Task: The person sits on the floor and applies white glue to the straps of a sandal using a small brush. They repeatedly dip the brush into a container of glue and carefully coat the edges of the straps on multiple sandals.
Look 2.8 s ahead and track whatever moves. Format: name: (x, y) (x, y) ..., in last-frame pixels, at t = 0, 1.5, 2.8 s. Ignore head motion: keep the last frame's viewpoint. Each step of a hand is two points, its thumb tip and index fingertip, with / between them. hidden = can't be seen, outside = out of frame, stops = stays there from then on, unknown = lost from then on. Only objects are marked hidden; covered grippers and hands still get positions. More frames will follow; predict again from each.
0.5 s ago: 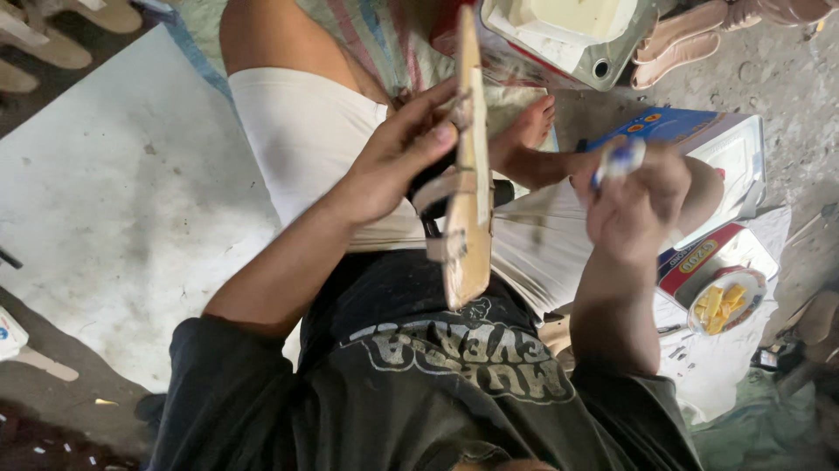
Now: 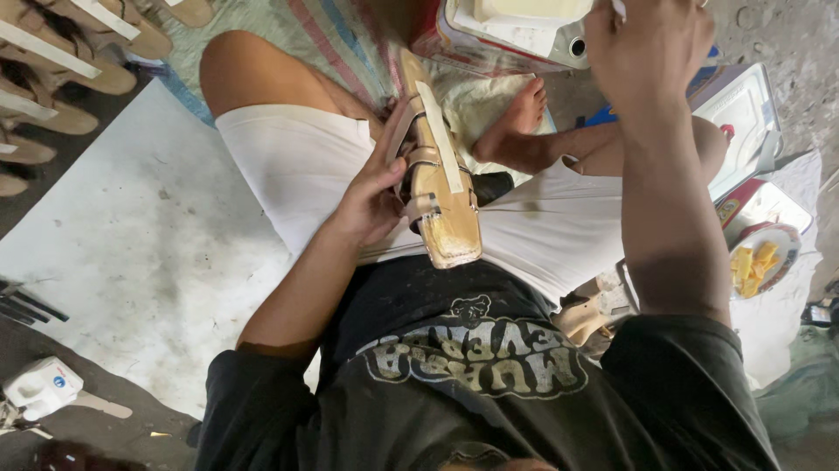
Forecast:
tan strappy sandal: (438, 164) (443, 163) (465, 203)
small blue and white glue brush: (619, 8) (486, 204) (492, 144)
left hand: (402, 162)/(410, 98) (445, 218)/(412, 106) (434, 220)/(457, 130)
right hand: (614, 13)/(614, 4) (512, 201)/(513, 194) (515, 162)/(515, 152)

